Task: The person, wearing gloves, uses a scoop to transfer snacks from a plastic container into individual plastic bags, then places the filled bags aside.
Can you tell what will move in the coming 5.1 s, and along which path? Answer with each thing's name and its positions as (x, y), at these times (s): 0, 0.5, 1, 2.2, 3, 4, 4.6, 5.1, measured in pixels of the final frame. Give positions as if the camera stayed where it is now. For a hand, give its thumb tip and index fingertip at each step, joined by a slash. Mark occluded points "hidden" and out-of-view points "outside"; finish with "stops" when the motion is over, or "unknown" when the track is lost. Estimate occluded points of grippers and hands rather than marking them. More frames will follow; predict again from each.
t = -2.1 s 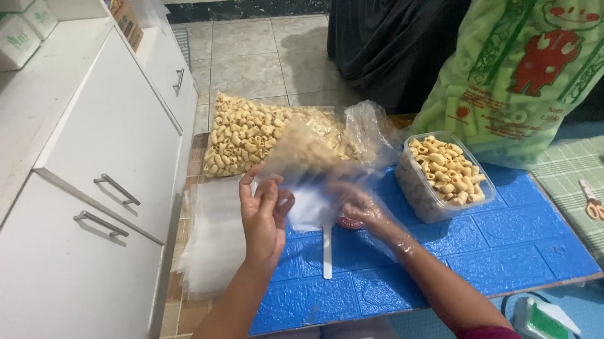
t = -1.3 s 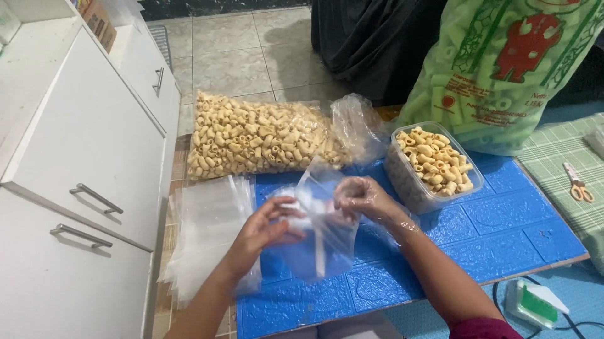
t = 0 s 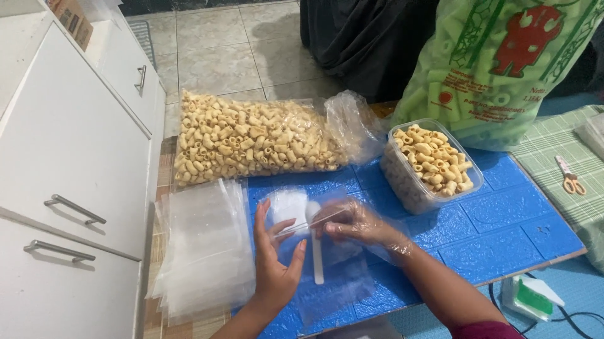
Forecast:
clear plastic zip bag: (328, 256) (332, 261) (335, 262) (346, 283) (352, 232) (317, 208) (315, 210) (300, 211)
left hand: (301, 242)/(262, 205) (304, 242)/(287, 211) (310, 245)/(297, 216) (316, 253)/(317, 235) (328, 267)/(309, 217) (259, 229)/(264, 211) (257, 230)/(233, 226) (343, 253)/(350, 197)
right hand: (324, 230)/(315, 232) (323, 240)/(309, 229) (325, 243)/(308, 230) (316, 239)/(326, 233) (366, 210)/(380, 213) (385, 216)/(388, 212) (372, 213)/(350, 216) (353, 232)/(338, 230)

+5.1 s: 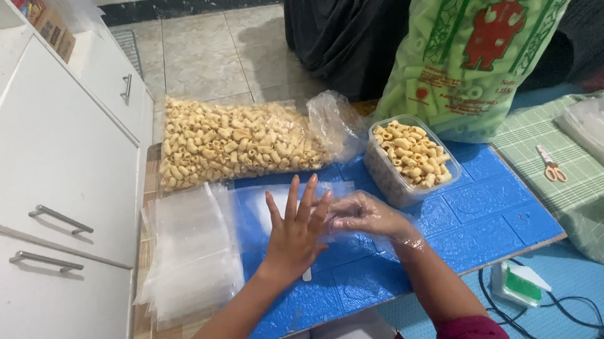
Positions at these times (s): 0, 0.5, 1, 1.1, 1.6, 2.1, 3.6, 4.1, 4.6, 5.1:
clear plastic zip bag: (283, 209) (284, 208) (272, 201) (263, 198) (233, 196) (257, 191) (348, 201) (354, 197) stops
white plastic spoon: (307, 271) (307, 271) (307, 271) (307, 271) (308, 242) (313, 244) (498, 182) (463, 167) (448, 167) (444, 161)
left hand: (330, 249)/(331, 193) (330, 217)/(345, 193) (323, 210)/(341, 175) (318, 207)/(335, 170) (297, 198)/(295, 154) (305, 205)/(300, 166) (377, 210)/(359, 164) (381, 212)/(358, 165) stops
right hand: (332, 227)/(319, 226) (332, 228)/(312, 219) (352, 218)/(319, 204) (364, 206)/(332, 195) (318, 243)/(300, 249) (318, 243)/(311, 252) (514, 184)/(522, 177) (494, 176)/(487, 171) (476, 174)/(466, 175) (484, 172)/(474, 174)

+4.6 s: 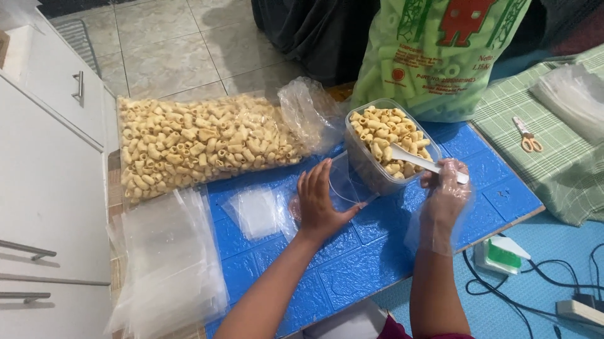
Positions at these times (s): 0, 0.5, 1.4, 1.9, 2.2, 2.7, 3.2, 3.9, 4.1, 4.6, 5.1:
white plastic spoon: (423, 163) (421, 159) (434, 167) (424, 162) (426, 157) (393, 184) (402, 171) (425, 158) (420, 156) (430, 157) (399, 186)
right hand: (452, 162)/(443, 163) (460, 160)/(451, 163) (463, 172)/(454, 173) (450, 166)/(441, 166) (459, 166)/(452, 165) (414, 188)/(410, 190) (422, 186)/(414, 184) (438, 150)/(430, 154) (445, 158)/(434, 158) (465, 163)/(454, 162) (429, 184)/(416, 190)

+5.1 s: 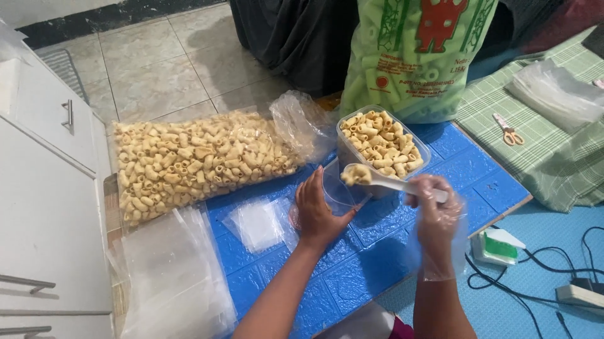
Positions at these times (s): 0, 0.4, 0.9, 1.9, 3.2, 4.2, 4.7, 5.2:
white plastic spoon: (394, 184) (432, 164) (432, 157) (425, 157) (402, 172) (417, 165) (412, 168) (411, 168)
right hand: (422, 180)/(411, 187) (465, 179)/(448, 175) (461, 160)/(443, 162) (454, 150)/(437, 154) (426, 181)/(422, 181) (434, 180)/(427, 174) stops

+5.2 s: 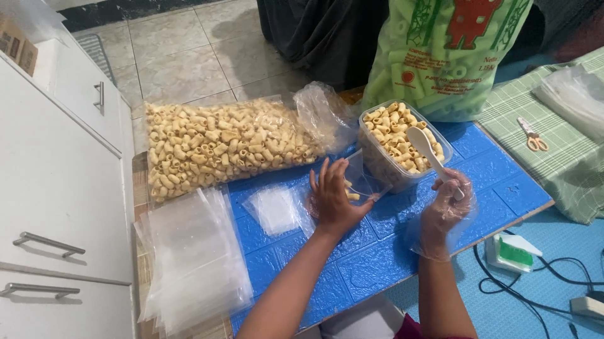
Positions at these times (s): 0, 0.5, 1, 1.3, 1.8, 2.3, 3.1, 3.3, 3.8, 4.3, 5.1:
white plastic spoon: (434, 162) (433, 161) (434, 162) (434, 162) (433, 162) (433, 161) (433, 161) (434, 162) (442, 162) (476, 157) (461, 155)
right hand: (456, 179)/(445, 170) (456, 181)/(444, 171) (454, 179)/(444, 170) (456, 181)/(447, 171) (453, 180)/(445, 171) (452, 179)/(442, 170) (447, 176)/(445, 172) (447, 177)/(447, 170) (464, 181)/(465, 176) (508, 167)/(493, 162) (495, 151)/(470, 160)

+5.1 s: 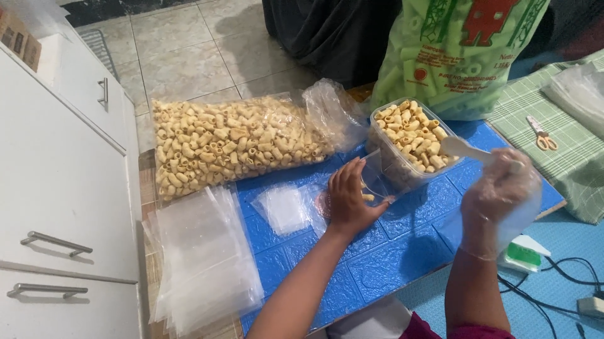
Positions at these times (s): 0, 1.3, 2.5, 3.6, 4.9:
white plastic spoon: (479, 155) (464, 158) (479, 143) (461, 154) (455, 161)
right hand: (516, 152)/(488, 161) (508, 164)/(490, 162) (504, 154)/(494, 150) (482, 153)/(474, 151) (484, 174)/(481, 173)

